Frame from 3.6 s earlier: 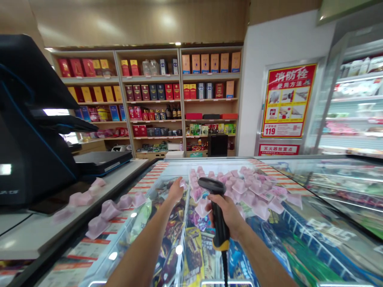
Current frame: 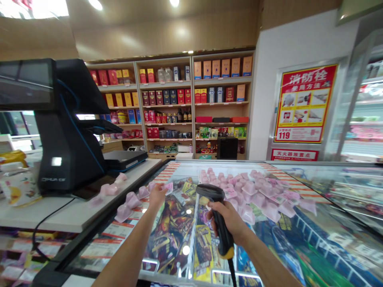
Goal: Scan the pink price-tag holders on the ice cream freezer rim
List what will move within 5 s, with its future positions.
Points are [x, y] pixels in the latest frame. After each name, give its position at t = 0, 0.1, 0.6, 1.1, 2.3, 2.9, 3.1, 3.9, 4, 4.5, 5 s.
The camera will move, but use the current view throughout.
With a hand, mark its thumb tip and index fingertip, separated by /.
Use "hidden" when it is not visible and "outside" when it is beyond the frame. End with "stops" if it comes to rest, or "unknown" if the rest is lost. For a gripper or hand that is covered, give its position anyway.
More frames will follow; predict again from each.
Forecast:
black and yellow barcode scanner: [219, 217] [221, 213] [238, 201] [234, 203] [223, 213] [251, 198] [246, 200] [231, 210] [226, 213] [219, 221] [224, 214]
small pink plastic cup: [169, 187] [167, 188] [167, 186] [161, 186] [161, 186] [161, 186] [161, 186] [161, 186] [161, 186] [161, 186] hidden
small pink plastic cup: hidden hidden [213, 205] [207, 198] [171, 192] [160, 194] stops
small pink plastic cup: hidden hidden hidden hidden hidden hidden hidden [190, 184] [184, 184] [176, 184] [168, 189]
left hand: [165, 185]/[165, 185] [165, 188]/[164, 185] [172, 189]/[171, 180] [204, 191]/[204, 191] [168, 185]/[166, 184] [186, 187]/[184, 179] [203, 187]/[201, 182] [187, 180]/[188, 181] [181, 181]/[183, 181] [172, 181]/[174, 182] [166, 184]/[163, 183]
right hand: [211, 203]/[210, 212] [214, 200]/[213, 209] [231, 189]/[231, 194] [228, 190]/[226, 195] [217, 199]/[214, 206] [245, 187]/[245, 191] [240, 188]/[240, 193] [226, 196]/[221, 202] [220, 200]/[215, 207] [210, 209]/[208, 217] [217, 201]/[215, 210]

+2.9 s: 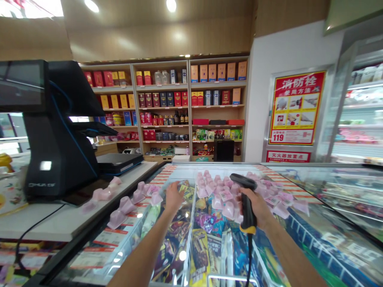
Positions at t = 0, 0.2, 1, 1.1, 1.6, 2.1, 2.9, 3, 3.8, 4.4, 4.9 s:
black and yellow barcode scanner: [246, 200] [241, 203] [227, 213] [222, 217] [214, 225] [220, 218] [239, 206] [239, 206] [220, 221] [226, 215] [239, 206]
small pink plastic cup: hidden hidden [186, 187] [181, 187] [172, 187] [164, 193] [159, 187] stops
small pink plastic cup: hidden hidden hidden hidden hidden hidden hidden [209, 187] [186, 187] [166, 190] [158, 189]
left hand: [182, 191]/[180, 183] [199, 190]/[197, 185] [183, 183]/[184, 184] [177, 184]/[179, 185] [167, 185]/[170, 185] [161, 188]/[159, 187] [206, 186]/[204, 183] [208, 185]/[207, 184] [178, 186]/[179, 185] [168, 190]/[166, 186] [169, 195]/[171, 188]
right hand: [240, 189]/[240, 194] [236, 191]/[235, 196] [222, 199]/[217, 206] [216, 203]/[211, 211] [205, 213]/[204, 221] [213, 205]/[211, 213] [233, 194]/[235, 201] [232, 193]/[233, 199] [214, 205]/[211, 214] [219, 200]/[216, 204] [234, 194]/[232, 198]

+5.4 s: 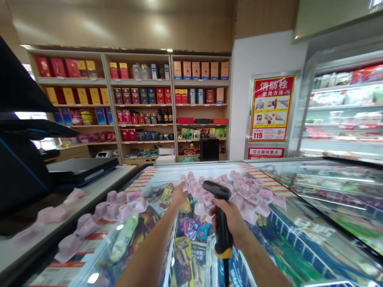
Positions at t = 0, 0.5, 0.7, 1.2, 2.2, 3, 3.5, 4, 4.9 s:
black and yellow barcode scanner: [220, 214] [207, 233] [204, 235] [209, 227] [232, 208] [225, 215] [196, 245] [203, 229] [220, 219]
small pink plastic cup: [185, 186] [167, 187] [163, 189] [153, 199] hidden hidden hidden hidden hidden
small pink plastic cup: hidden hidden hidden hidden hidden [188, 199] [144, 199] [142, 203] [136, 211]
left hand: [187, 186]/[186, 183] [162, 183]/[164, 183] [157, 185]/[159, 185] [149, 194]/[147, 192] unknown
right hand: [215, 200]/[213, 205] [199, 215]/[195, 223] [196, 219]/[193, 231] [201, 211]/[201, 224] [224, 197]/[221, 203] [219, 203]/[216, 206] [189, 223]/[185, 239] [195, 212]/[193, 221] [214, 204]/[211, 209]

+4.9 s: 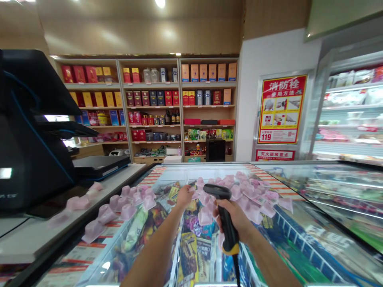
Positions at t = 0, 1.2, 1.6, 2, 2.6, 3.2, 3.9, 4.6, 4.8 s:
black and yellow barcode scanner: [224, 214] [232, 208] [234, 205] [217, 220] [211, 230] [233, 210] [228, 213] [214, 226] [217, 222]
small pink plastic cup: [195, 194] [156, 196] [155, 201] hidden hidden hidden hidden hidden hidden
small pink plastic cup: hidden [205, 219] [204, 217] [175, 190] [169, 186] [166, 193] [170, 196] hidden hidden
small pink plastic cup: hidden hidden hidden hidden hidden hidden [191, 190] [172, 188] [177, 193]
left hand: [194, 186]/[192, 185] [160, 197]/[161, 189] [205, 217]/[205, 204] [171, 184]/[174, 184] [166, 182]/[169, 182] [164, 192]/[164, 186] [189, 187]/[188, 186] [170, 184]/[171, 184] [176, 192]/[175, 190]
right hand: [219, 200]/[216, 205] [225, 194]/[226, 200] [229, 193]/[228, 197] [211, 206]/[207, 213] [203, 216]/[201, 221] [226, 197]/[225, 203] [221, 200]/[217, 206] [207, 212]/[205, 220] [210, 208]/[207, 214]

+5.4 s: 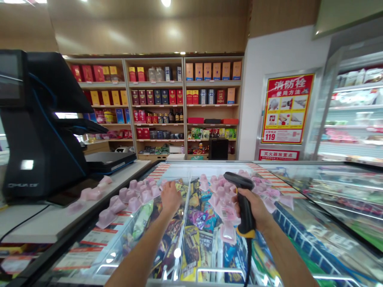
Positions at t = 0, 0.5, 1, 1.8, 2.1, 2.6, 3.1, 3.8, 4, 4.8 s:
black and yellow barcode scanner: [243, 202] [254, 213] [226, 220] [212, 226] [227, 216] [238, 217] [227, 223] [215, 226] [227, 219] [249, 216]
small pink plastic cup: [227, 234] [227, 218] [179, 199] [164, 190] stops
small pink plastic cup: hidden hidden [209, 219] [209, 219] [209, 219] [209, 217] [184, 195] [155, 199] [152, 205] [152, 205]
left hand: [179, 191]/[178, 183] [226, 233]/[223, 215] [176, 192]/[179, 194] [161, 190]/[159, 189] [155, 202]/[156, 192] [209, 224]/[212, 208] [186, 200]/[187, 191] [156, 201]/[161, 194] [148, 202]/[154, 194] [221, 203]/[218, 197]
right hand: [238, 189]/[235, 191] [248, 198]/[245, 201] [219, 205]/[215, 210] [204, 210]/[203, 219] [220, 203]/[219, 208] [231, 203]/[229, 207] [221, 206]/[218, 210] [208, 209]/[205, 216] [220, 205]/[218, 210] [242, 201]/[240, 206]

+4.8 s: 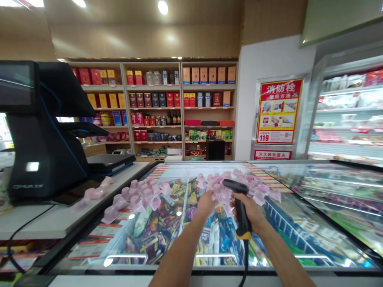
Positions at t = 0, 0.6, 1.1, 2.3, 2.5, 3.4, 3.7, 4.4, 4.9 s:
black and yellow barcode scanner: [240, 206] [207, 224] [210, 216] [233, 212] [217, 216] [205, 210] [220, 203] [234, 198] [232, 200]
small pink plastic cup: [216, 196] [177, 184] hidden [166, 187] hidden hidden hidden hidden hidden
small pink plastic cup: hidden hidden hidden [201, 185] [183, 182] [169, 188] [167, 189] [167, 196] [167, 196]
left hand: [217, 199]/[215, 193] [175, 182]/[177, 182] unknown
right hand: [234, 194]/[233, 198] [200, 209]/[200, 220] [203, 204]/[204, 214] [226, 199]/[226, 208] [209, 201]/[208, 212] [199, 198]/[199, 210] [213, 192]/[213, 201] [229, 186]/[229, 192] [227, 189]/[225, 196]

